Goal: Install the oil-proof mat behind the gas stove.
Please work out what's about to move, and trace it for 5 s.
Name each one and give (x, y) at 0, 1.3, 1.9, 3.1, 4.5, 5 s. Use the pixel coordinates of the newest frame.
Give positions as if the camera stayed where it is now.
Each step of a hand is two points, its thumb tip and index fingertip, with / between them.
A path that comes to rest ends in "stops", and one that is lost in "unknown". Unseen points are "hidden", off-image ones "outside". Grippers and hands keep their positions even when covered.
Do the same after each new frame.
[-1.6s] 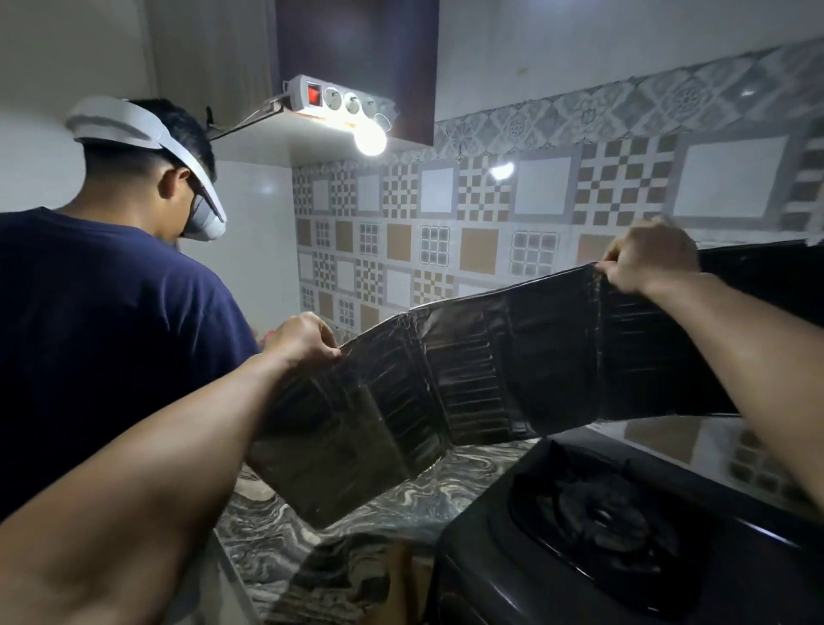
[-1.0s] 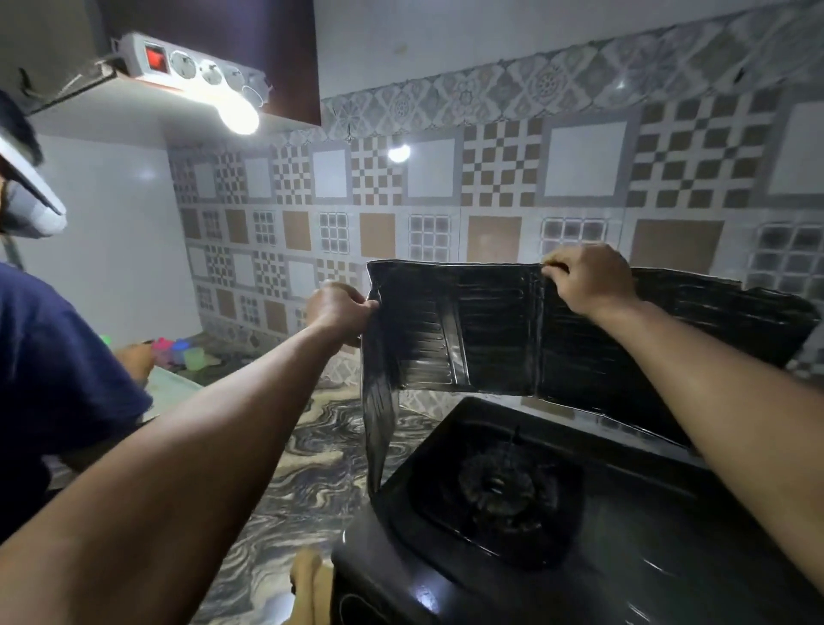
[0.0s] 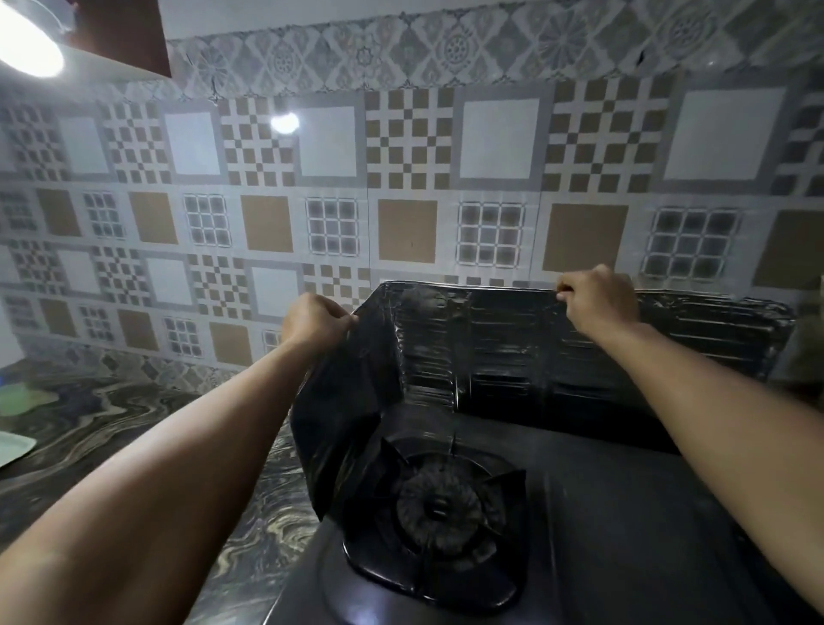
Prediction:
black folding oil-proof mat: (502, 352) (497, 372) (487, 372) stops
left hand: (359, 317)/(355, 326) (382, 357)/(364, 364) (375, 353)/(378, 371) (379, 359)/(386, 394) (340, 319)/(329, 334) (327, 356)/(294, 386)
right hand: (564, 289)/(561, 297) (556, 337)/(546, 335) (538, 335)/(527, 334) (528, 339)/(516, 340) (517, 350)/(520, 323) (525, 411)/(530, 378)

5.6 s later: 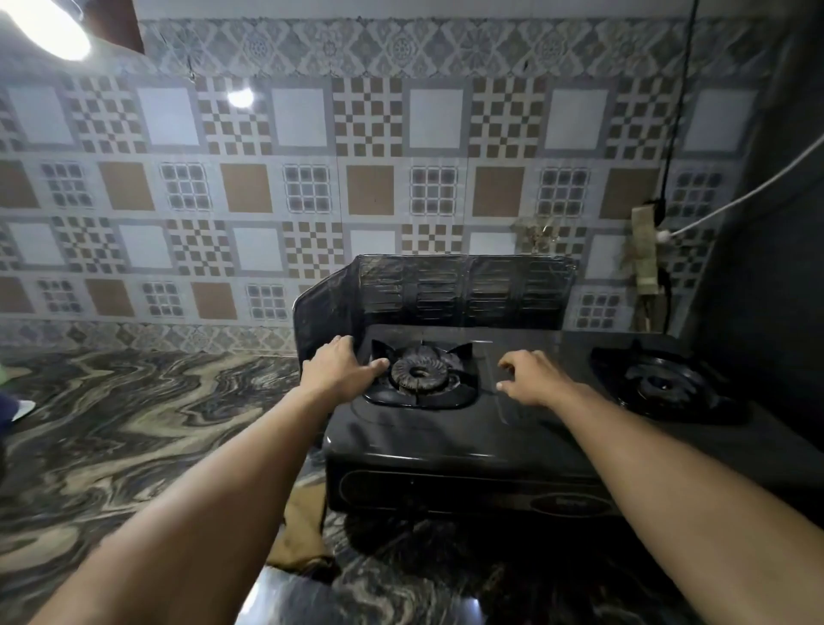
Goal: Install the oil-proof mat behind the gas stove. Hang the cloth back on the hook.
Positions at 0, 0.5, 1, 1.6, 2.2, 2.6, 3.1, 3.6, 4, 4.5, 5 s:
tan cloth: (303, 530) (303, 530) (303, 530) (303, 530) (306, 509) (298, 482) (334, 432) (382, 397) (429, 374) (497, 346) (531, 303)
left hand: (389, 358)/(356, 350) (458, 441)/(421, 399) (497, 521)/(449, 458) (364, 549)/(357, 543) (319, 539)/(314, 534) (286, 458)/(286, 458) (329, 384)/(326, 387) (341, 356)/(338, 358) (378, 303)/(367, 330) (440, 327)/(445, 318) (476, 255)/(490, 248)
right hand: (494, 386)/(500, 363) (532, 442)/(540, 415) (568, 521)/(565, 458) (488, 507)/(486, 465) (413, 482)/(419, 480) (369, 459)/(378, 452) (339, 431)/(343, 413) (392, 332)/(387, 339) (411, 282)/(408, 291) (485, 255)/(483, 267) (567, 261)/(570, 233)

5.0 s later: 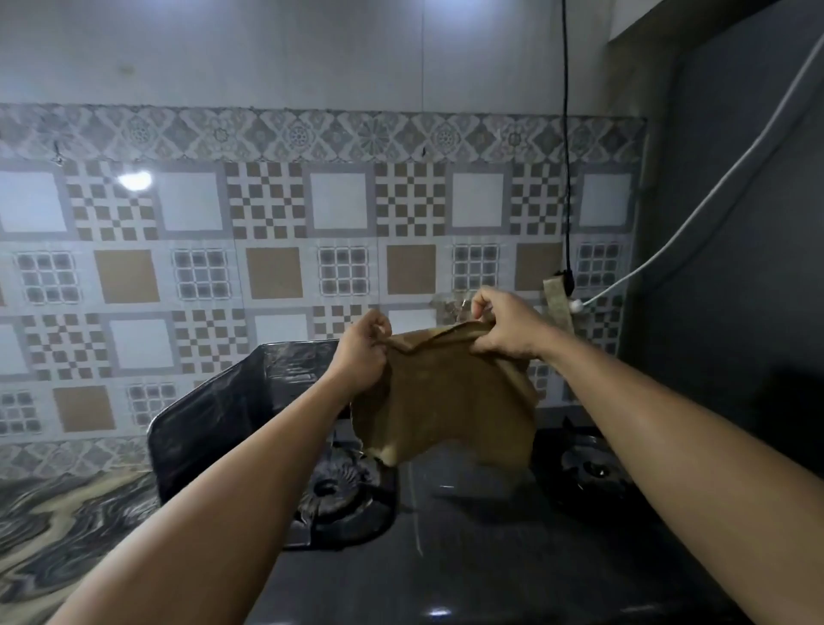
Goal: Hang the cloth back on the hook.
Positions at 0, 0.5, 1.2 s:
tan cloth: (444, 393) (494, 355) (475, 338)
left hand: (374, 346)/(389, 338) (432, 330)/(456, 327) (435, 321)/(444, 318)
right hand: (472, 348)/(471, 319) (521, 324)/(495, 325) (491, 323)/(462, 311)

